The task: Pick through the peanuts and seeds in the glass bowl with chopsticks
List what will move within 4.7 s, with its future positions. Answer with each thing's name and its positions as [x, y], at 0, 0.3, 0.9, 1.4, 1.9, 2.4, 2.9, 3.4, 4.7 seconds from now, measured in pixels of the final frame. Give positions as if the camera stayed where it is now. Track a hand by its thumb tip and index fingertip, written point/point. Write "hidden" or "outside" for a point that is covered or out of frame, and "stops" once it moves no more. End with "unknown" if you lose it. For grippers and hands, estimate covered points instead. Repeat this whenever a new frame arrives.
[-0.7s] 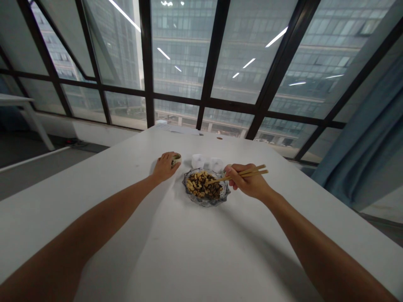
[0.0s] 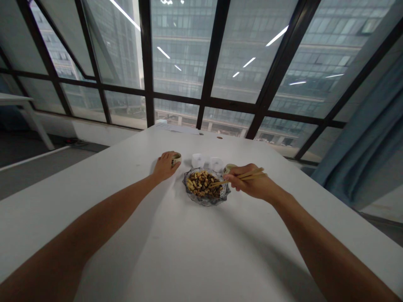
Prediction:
pair of wooden chopsticks: [237, 178] [238, 178] [242, 174] [250, 167] [260, 159] [267, 156] [270, 158] [265, 159] [230, 161]
left hand: [179, 163]/[178, 155] [179, 163]/[177, 154] [179, 163]/[178, 155] [178, 165]/[172, 150] [180, 165]/[173, 149] [215, 162]/[211, 149] [215, 167]/[220, 151] [216, 166]/[219, 151] [201, 165]/[206, 150]
right hand: [222, 176]/[233, 188] [222, 176]/[233, 188] [228, 165]/[234, 179] [242, 155]/[241, 170] [259, 143]/[251, 158] [269, 140]/[260, 156] [272, 142]/[261, 156] [265, 145]/[256, 158] [224, 154]/[224, 164]

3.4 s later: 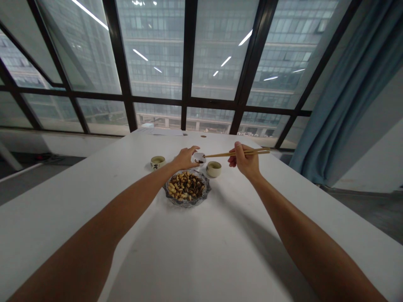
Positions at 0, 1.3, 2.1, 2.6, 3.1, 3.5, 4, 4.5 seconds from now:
pair of wooden chopsticks: [237, 154] [206, 159] [214, 169] [216, 169] [219, 168] [215, 173] [225, 168] [225, 182]
left hand: [198, 165]/[200, 150] [184, 166]/[187, 151] [171, 164]/[170, 158] [167, 168]/[161, 156] [165, 167]/[156, 156] [164, 167]/[154, 156] [164, 169]/[154, 158] [165, 171]/[157, 161]
right hand: [234, 141]/[230, 153] [200, 153]/[202, 163] [209, 156]/[210, 170] [210, 158]/[213, 171] [209, 159]/[213, 172] [201, 168]/[211, 181] [224, 155]/[222, 169] [234, 171]/[226, 182]

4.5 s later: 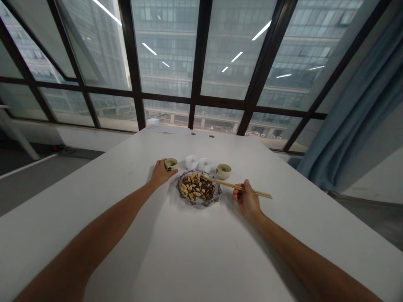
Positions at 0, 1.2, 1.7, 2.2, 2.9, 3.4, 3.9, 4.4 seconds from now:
left hand: [176, 170]/[168, 160] [176, 172]/[167, 161] [178, 171]/[169, 161] [177, 171]/[167, 158] [178, 173]/[172, 158] [177, 173]/[172, 158] [178, 171]/[170, 159] [197, 163]/[193, 151]
right hand: [247, 177]/[238, 186] [243, 178]/[234, 187] [236, 180]/[234, 187] [239, 178]/[237, 184] [237, 177]/[236, 186] [232, 186]/[229, 192] [236, 181]/[232, 188] [245, 174]/[241, 181]

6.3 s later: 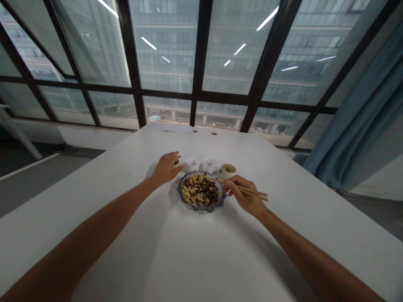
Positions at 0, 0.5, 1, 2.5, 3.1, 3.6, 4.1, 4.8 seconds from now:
pair of wooden chopsticks: [239, 188] [241, 187] [235, 192] [242, 188] [241, 200] [246, 189] [206, 165] [239, 180]
left hand: [182, 166]/[181, 158] [176, 168]/[168, 157] [176, 167]/[169, 158] [177, 170]/[168, 159] [177, 175]/[172, 160] stops
right hand: [227, 180]/[227, 188] [231, 177]/[228, 189] [223, 187]/[225, 194] [242, 179]/[242, 187] [242, 189]/[235, 196] [243, 178]/[237, 188] [199, 157]/[201, 167] [223, 172]/[226, 180]

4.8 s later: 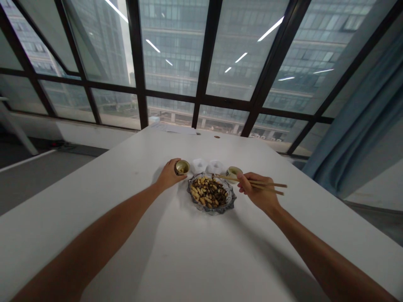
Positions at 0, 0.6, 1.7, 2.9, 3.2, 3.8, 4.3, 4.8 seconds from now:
pair of wooden chopsticks: [251, 183] [247, 190] [256, 203] [254, 201] [257, 203] [253, 204] [262, 204] [257, 196]
left hand: [185, 176]/[181, 161] [185, 175]/[180, 160] [172, 178]/[170, 174] [168, 174]/[166, 168] [168, 170]/[166, 165] [179, 162]/[171, 158] [184, 172]/[177, 160] [186, 174]/[177, 163]
right hand: [236, 174]/[236, 183] [234, 181]/[235, 191] [253, 190]/[246, 197] [254, 188]/[248, 196] [255, 190]/[247, 197] [257, 194]/[247, 200] [259, 192]/[250, 198] [254, 187]/[245, 193]

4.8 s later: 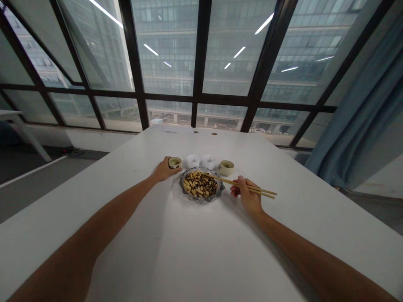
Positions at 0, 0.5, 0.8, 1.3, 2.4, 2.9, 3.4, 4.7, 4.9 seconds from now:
pair of wooden chopsticks: [242, 185] [239, 188] [235, 192] [237, 191] [238, 187] [239, 187] [238, 187] [249, 180] [251, 179]
left hand: [181, 169]/[173, 160] [180, 170]/[174, 159] [181, 173]/[175, 159] [180, 173]/[176, 158] [179, 167]/[171, 159] [194, 162]/[189, 151] [193, 164]/[198, 151] [208, 166]/[213, 151] [208, 167]/[213, 152]
right hand: [238, 176]/[233, 183] [237, 179]/[231, 186] [230, 184]/[226, 190] [232, 183]/[227, 189] [238, 178]/[232, 185] [239, 177]/[232, 185] [240, 177]/[232, 185] [251, 170]/[242, 177] [252, 169]/[243, 175]

